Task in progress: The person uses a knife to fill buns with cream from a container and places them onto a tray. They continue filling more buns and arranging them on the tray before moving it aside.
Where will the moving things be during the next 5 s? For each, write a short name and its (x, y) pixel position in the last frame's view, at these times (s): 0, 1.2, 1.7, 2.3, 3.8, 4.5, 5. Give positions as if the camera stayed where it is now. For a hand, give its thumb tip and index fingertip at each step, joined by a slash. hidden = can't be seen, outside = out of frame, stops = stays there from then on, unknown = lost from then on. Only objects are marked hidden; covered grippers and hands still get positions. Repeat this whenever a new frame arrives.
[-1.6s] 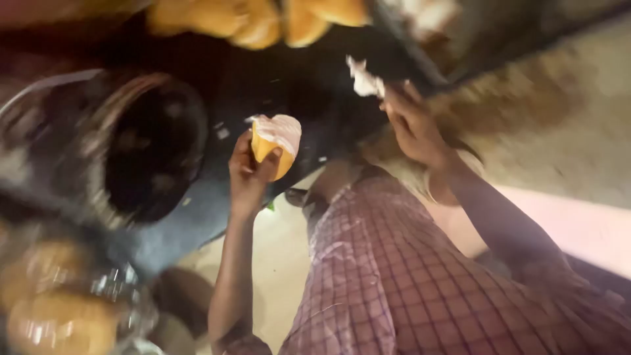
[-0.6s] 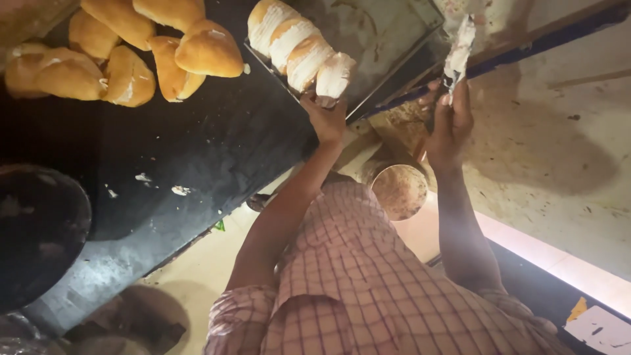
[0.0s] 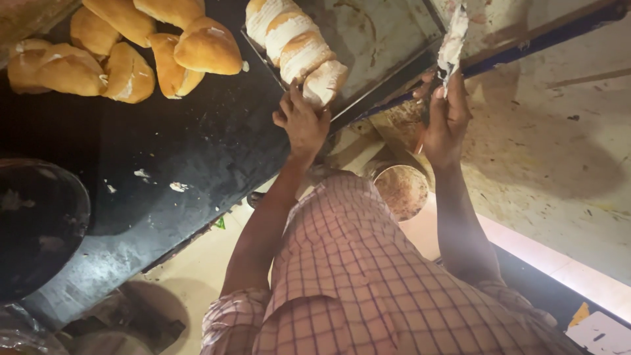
spreading knife with orange handle: (443, 81) (325, 101) (85, 233) hidden (135, 232) (116, 259) (110, 259)
half bun with cream: (324, 84) (272, 109) stops
half bun with cream: (208, 47) (193, 111) (129, 323) outside (92, 327) (82, 325) (58, 316)
left hand: (328, 111)/(295, 81) (184, 122)/(184, 116) (118, 346)/(120, 320) outside (51, 353)/(76, 302) (40, 343)/(64, 307) (36, 338)/(38, 310)
right hand: (440, 90)/(448, 56) (326, 108)/(323, 78) (100, 236)/(79, 235) (4, 247)/(10, 238) (141, 238)/(118, 246) (126, 268)/(100, 275) (116, 266)/(82, 280)

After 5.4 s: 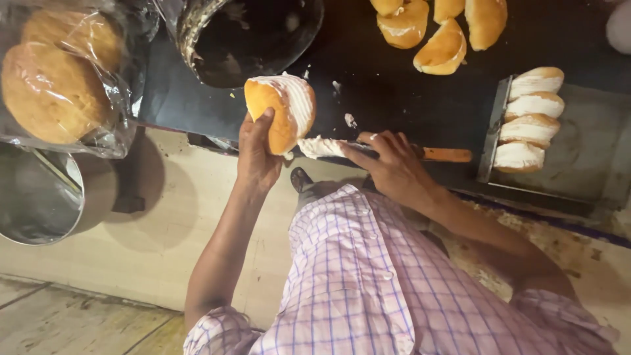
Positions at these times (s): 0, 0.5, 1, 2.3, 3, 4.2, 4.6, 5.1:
spreading knife with orange handle: (383, 152) (278, 42) hidden (422, 128) (420, 126) (448, 144) (454, 186) (599, 260)
half bun with cream: (280, 110) (227, 155) (202, 194) (325, 146) (327, 114) (319, 75) (362, 86) (502, 183)
left hand: (268, 110)/(271, 94) (214, 161)/(207, 137) (188, 196)/(180, 178) (322, 143)/(339, 120) (323, 101)/(332, 91) (311, 76)/(317, 55) (383, 100)/(370, 65) (546, 198)/(548, 181)
right hand: (374, 159)/(344, 145) (283, 58)/(275, 43) (241, 12)/(237, 4) (414, 139)/(407, 124) (403, 132)/(387, 115) (441, 150)/(439, 133) (459, 174)/(464, 157) (625, 258)/(626, 239)

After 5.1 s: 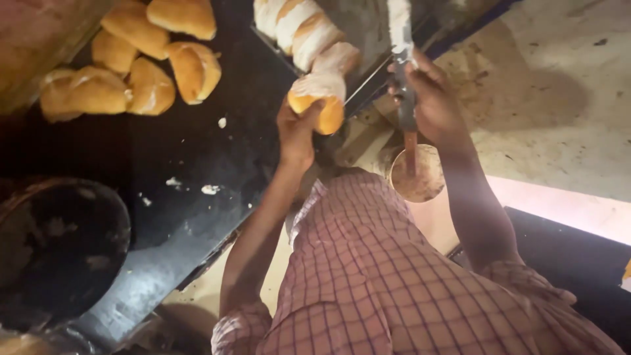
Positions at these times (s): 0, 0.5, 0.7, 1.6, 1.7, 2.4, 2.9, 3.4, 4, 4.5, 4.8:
spreading knife with orange handle: (405, 89) (448, 75) (452, 69) (409, 66) (388, 64) (245, 157) hidden hidden (158, 246) (99, 235) (108, 222)
half bun with cream: (317, 101) (355, 69) (338, 68) stops
half bun with cream: (195, 71) (195, 71) (195, 71) (195, 71) (186, 68) (172, 176) outside outside (128, 324) outside outside
left hand: (321, 101)/(312, 84) (364, 84)/(341, 71) (364, 96)/(337, 79) (218, 95)/(191, 104) (188, 80)/(164, 90) (160, 201)/(148, 185) outside outside outside/(99, 335) outside outside
right hand: (411, 70)/(402, 49) (455, 65)/(449, 46) (459, 58)/(453, 40) (413, 52)/(403, 35) (393, 51)/(382, 30) (232, 153)/(217, 142) (63, 254)/(33, 260) (31, 248)/(18, 242) (138, 252)/(132, 247) (67, 254)/(65, 253) (69, 262)/(76, 256)

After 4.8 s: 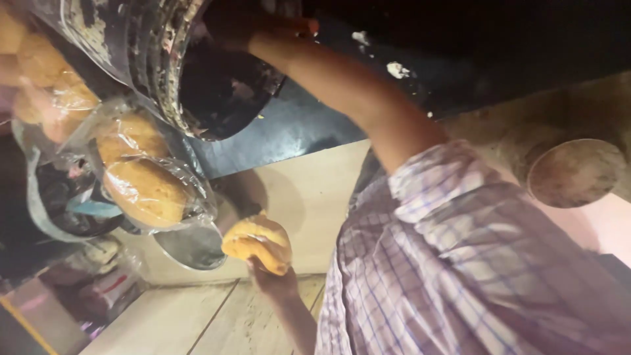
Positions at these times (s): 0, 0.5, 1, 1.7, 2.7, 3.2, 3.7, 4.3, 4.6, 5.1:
spreading knife with orange handle: (294, 27) (378, 105) (414, 152) (401, 136) (419, 162) (439, 141) (444, 113) (441, 129) (437, 137) (435, 139)
half bun with cream: (257, 244) (296, 172) (373, 215) (339, 215) (305, 136) (345, 166) (363, 217) (345, 186) (331, 157) (310, 150)
left hand: (247, 262)/(249, 236) (271, 171)/(285, 141) (342, 209)/(366, 154) (320, 204)/(336, 165) (296, 129)/(292, 97) (308, 160)/(330, 112) (336, 213)/(355, 153) (322, 175)/(328, 129) (304, 146)/(308, 109) (284, 146)/(284, 103)
right hand: (232, 35)/(239, 34) (371, 107)/(352, 88) (423, 165)/(400, 155) (417, 153)/(388, 151) (414, 171)/(386, 149) (443, 164)/(428, 136) (443, 129)/(413, 123) (427, 146)/(397, 135) (422, 148)/(390, 142) (421, 148)/(403, 135)

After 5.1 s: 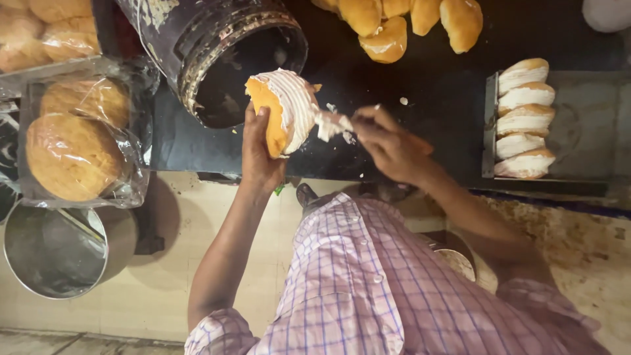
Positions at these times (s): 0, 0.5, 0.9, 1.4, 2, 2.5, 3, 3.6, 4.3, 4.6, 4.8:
spreading knife with orange handle: (367, 131) (351, 154) (366, 141) (354, 125) (367, 177) (437, 146) (570, 260) (591, 302) (590, 296) (591, 290) (594, 291)
half bun with cream: (282, 110) (287, 105) (287, 114) (299, 148) (312, 124) (365, 141) (479, 161) (587, 141) (584, 122) (588, 124) (587, 126)
left hand: (263, 109)/(267, 90) (263, 105)/(271, 92) (258, 112)/(270, 90) (277, 144)/(289, 117) (294, 113)/(307, 96) (362, 133)/(376, 107) (507, 170)/(511, 141) (619, 145)/outside (571, 134)/(623, 76) (578, 140)/(629, 77) (581, 141)/outside
right hand: (358, 138)/(346, 126) (342, 158)/(328, 140) (365, 150)/(357, 130) (342, 135)/(327, 118) (365, 190)/(340, 175) (431, 156)/(422, 132) (561, 267)/(562, 252) (582, 306)/(588, 292) (587, 302)/(585, 291) (591, 295)/(586, 282) (590, 297)/(592, 284)

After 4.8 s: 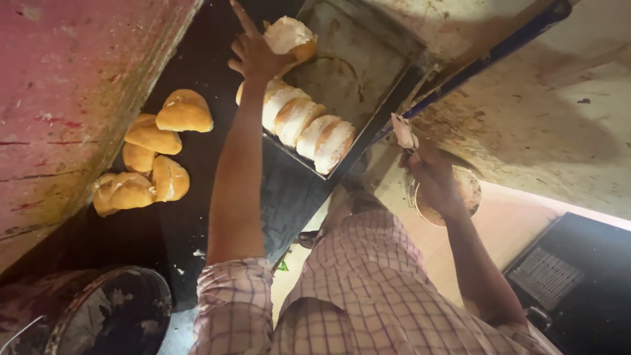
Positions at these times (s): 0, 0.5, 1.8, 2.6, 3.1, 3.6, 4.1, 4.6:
spreading knife with orange handle: (411, 151) (410, 153) (290, 204) (175, 286) (173, 328) (171, 332) (181, 331) (178, 344)
half bun with cream: (290, 41) (283, 39) (241, 70) stops
half bun with cream: (130, 191) (130, 191) (140, 199) (161, 321) outside outside outside outside
left hand: (296, 59)/(233, 9) (291, 54)/(240, 10) (143, 199)/(153, 199) (151, 333)/(155, 306) outside outside outside outside
right hand: (413, 160)/(406, 147) (412, 159)/(405, 147) (280, 204)/(270, 191) (181, 290)/(160, 292) (187, 322)/(176, 337) (184, 335)/(167, 340) (190, 335)/(177, 344) (184, 349)/outside

